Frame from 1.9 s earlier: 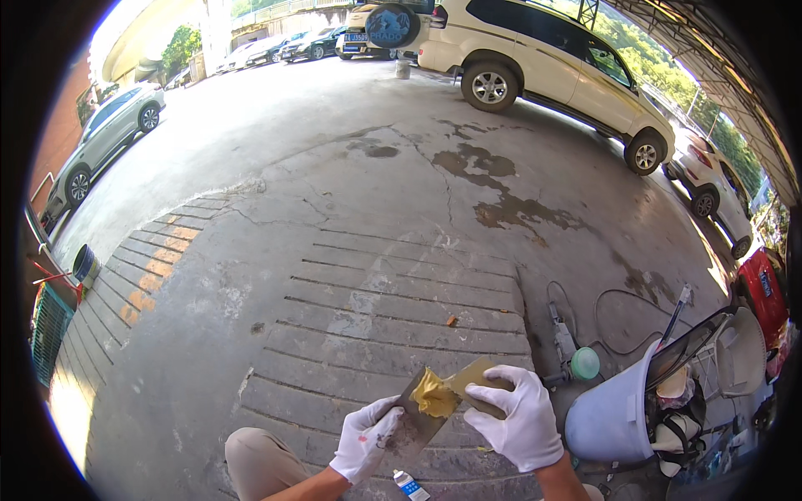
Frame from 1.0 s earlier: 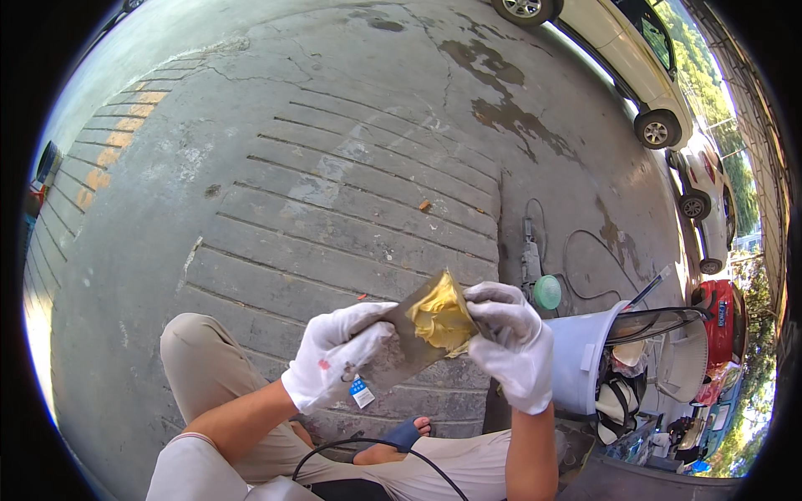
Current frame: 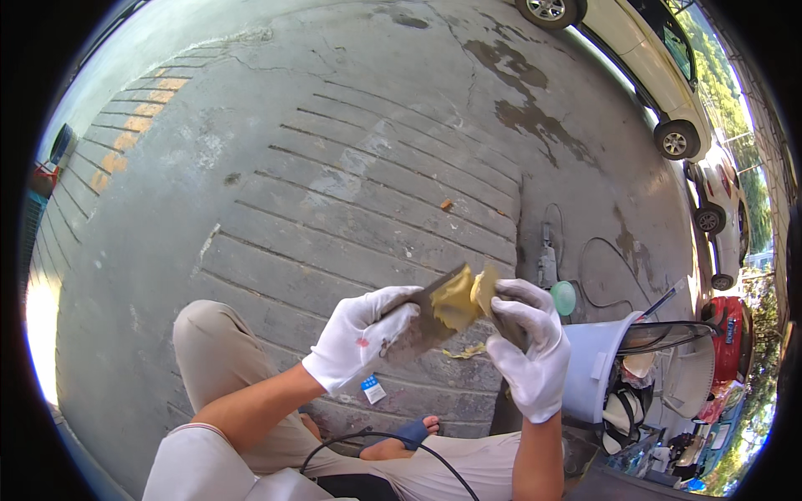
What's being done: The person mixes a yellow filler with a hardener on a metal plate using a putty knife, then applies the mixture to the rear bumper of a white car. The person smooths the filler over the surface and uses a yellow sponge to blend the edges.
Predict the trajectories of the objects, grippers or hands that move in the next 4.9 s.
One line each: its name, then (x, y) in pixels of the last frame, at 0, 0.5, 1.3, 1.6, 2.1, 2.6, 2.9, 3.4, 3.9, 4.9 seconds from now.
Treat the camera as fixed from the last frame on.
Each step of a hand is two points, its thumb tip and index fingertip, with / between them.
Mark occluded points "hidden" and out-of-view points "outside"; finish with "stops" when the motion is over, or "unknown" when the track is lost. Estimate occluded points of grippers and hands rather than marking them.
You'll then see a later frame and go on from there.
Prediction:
metal mixing plate with yellow filler: (434, 313) (430, 297) (435, 305) (427, 314) (422, 303) (420, 299) (434, 299) (416, 296) (425, 303) (431, 304)
yellow-stained putty scraper: (499, 304) (496, 307) (523, 290) (488, 308) (479, 309) (480, 306) (517, 295) (514, 291) (503, 297) (494, 301)
left hand: (406, 311)/(413, 287) (407, 312)/(419, 287) (408, 315)/(418, 285) (406, 311)/(417, 289) (404, 304)/(413, 281) (401, 302)/(406, 279) (400, 313)/(412, 284) (390, 308)/(399, 280) stops
right hand: (481, 344)/(492, 307) (476, 346)/(486, 314) (489, 323)/(500, 290) (475, 343)/(483, 309) (467, 344)/(474, 312) (464, 347)/(473, 313) (487, 327)/(501, 298) (484, 325)/(496, 290) (486, 332)/(495, 296) (486, 340)/(492, 308)

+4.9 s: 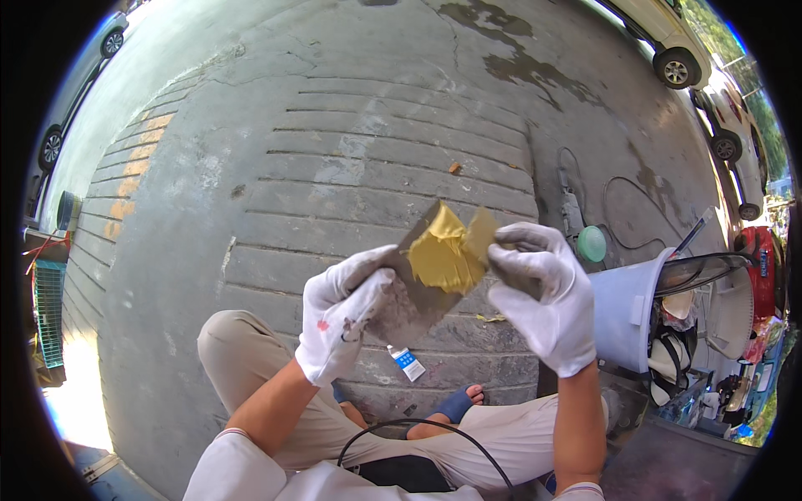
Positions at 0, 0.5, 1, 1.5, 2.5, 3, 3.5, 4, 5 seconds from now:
metal mixing plate with yellow filler: (432, 267) (400, 234) (445, 283) (441, 288) (390, 253) (439, 309) (426, 266) (449, 296) (403, 244)
yellow-stained putty scraper: (499, 253) (451, 282) (516, 270) (508, 257) (417, 309) (489, 322) (520, 249) (494, 267) (439, 263)
left hand: (388, 275)/(395, 248) (380, 280)/(387, 247) (401, 276)/(410, 268) (403, 274)/(409, 269) (364, 286)/(396, 286) (403, 277)/(411, 292) (389, 268)/(395, 265) (415, 277)/(424, 259) (380, 262)/(386, 240)
right hand: (499, 297)/(496, 261) (502, 262)/(435, 253) (524, 290)/(509, 235) (521, 274)/(503, 228) (424, 346)/(421, 286) (486, 287)/(454, 295) (501, 284)/(510, 244) (494, 301)/(494, 251) (443, 301)/(437, 261)

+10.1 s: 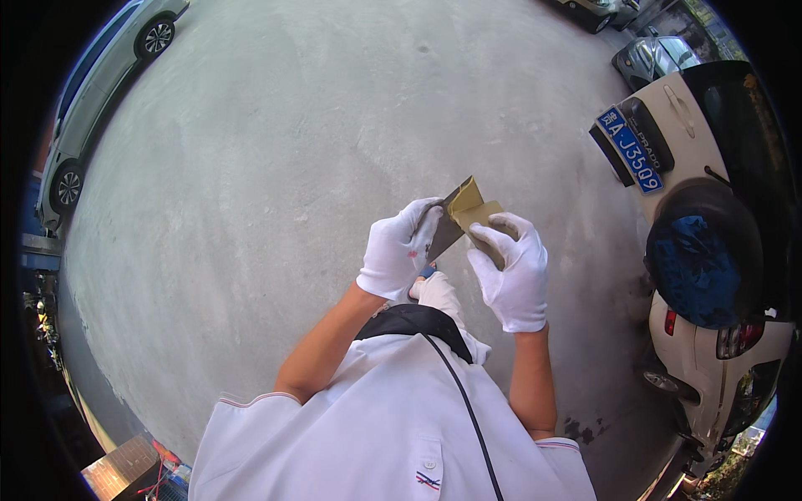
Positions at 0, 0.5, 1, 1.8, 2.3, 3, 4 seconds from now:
metal mixing plate with yellow filler: (451, 219) (483, 47) (533, 2) (590, 14) (650, 34) (661, 47) (694, 83)
yellow-stained putty scraper: (484, 229) (504, 36) outside (607, 13) (649, 38) (668, 50) (701, 84)
left hand: (435, 223)/(439, 215) (473, 41)/(473, 41) outside (590, 7)/(590, 12) (643, 29)/(647, 30) (660, 42)/(659, 44) (696, 82)/(693, 82)
right hand: (477, 253)/(482, 229) (506, 48)/(507, 35) (547, 4)/outside (603, 13)/(606, 13) (656, 43)/(649, 36) (667, 50)/(668, 50) (702, 86)/(701, 82)

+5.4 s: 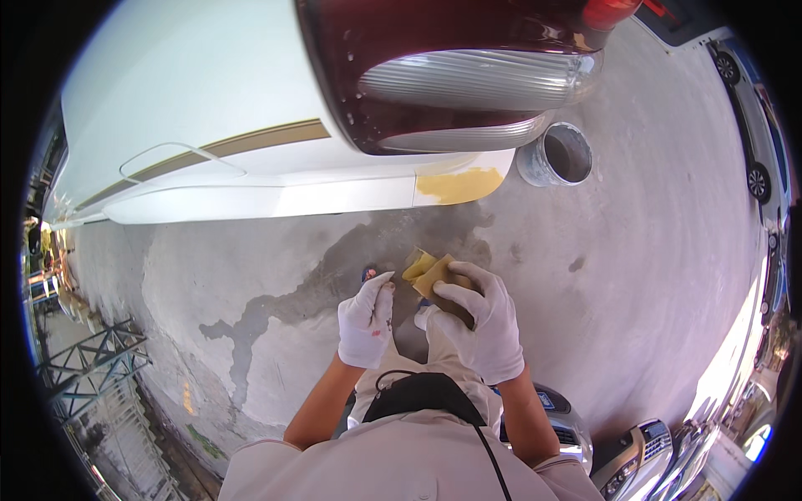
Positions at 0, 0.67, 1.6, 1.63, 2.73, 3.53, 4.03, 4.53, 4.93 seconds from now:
metal mixing plate with yellow filler: (415, 267) (478, 236) (418, 225) (418, 226) (393, 240) (388, 250) stops
yellow-stained putty scraper: (442, 288) (480, 270) (450, 258) (445, 261) (437, 190) (448, 198) (439, 181) (442, 200) (438, 180)
left hand: (390, 292)/(395, 278) (457, 244)/(463, 230) (402, 230)/(406, 224) (400, 229)/(404, 223) (378, 226)/(380, 227) (379, 237)/(379, 239) stops
right hand: (444, 314)/(443, 287) (502, 268)/(480, 255) (455, 260)/(450, 246) (457, 262)/(447, 248) (440, 201)/(433, 183) (439, 211)/(434, 194) (436, 196)/(428, 178) (434, 212)/(428, 194) (437, 196)/(428, 177)

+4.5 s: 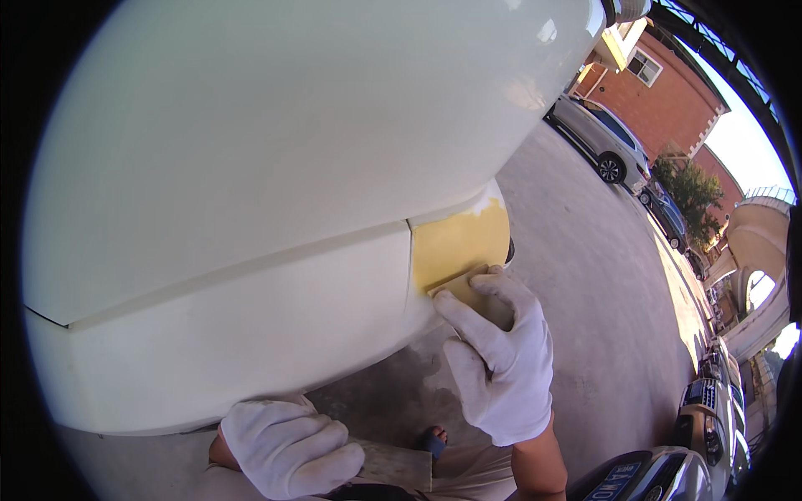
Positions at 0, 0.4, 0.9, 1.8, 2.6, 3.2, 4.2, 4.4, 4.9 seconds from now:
metal mixing plate with yellow filler: (392, 466) (392, 464) (392, 467) (357, 449) (362, 396) (379, 380) (348, 445) (355, 449) (354, 455)
yellow-stained putty scraper: (467, 298) (458, 246) (457, 252) (489, 315) (464, 255) (477, 439) (496, 248) (493, 245) (473, 317)
left hand: (351, 448)/(353, 453) (359, 444)/(356, 442) (357, 451)/(351, 453) (284, 459)/(290, 430) (311, 413)/(315, 395) (323, 411)/(325, 387) (324, 429)/(297, 440) (318, 441)/(297, 443) (315, 445)/(298, 443)
right hand: (453, 339)/(437, 297) (459, 291)/(435, 244) (446, 298)/(429, 250) (489, 360)/(474, 336) (494, 296)/(461, 263) (522, 420)/(450, 400) (496, 283)/(483, 233) (492, 280)/(478, 229) (453, 345)/(449, 311)

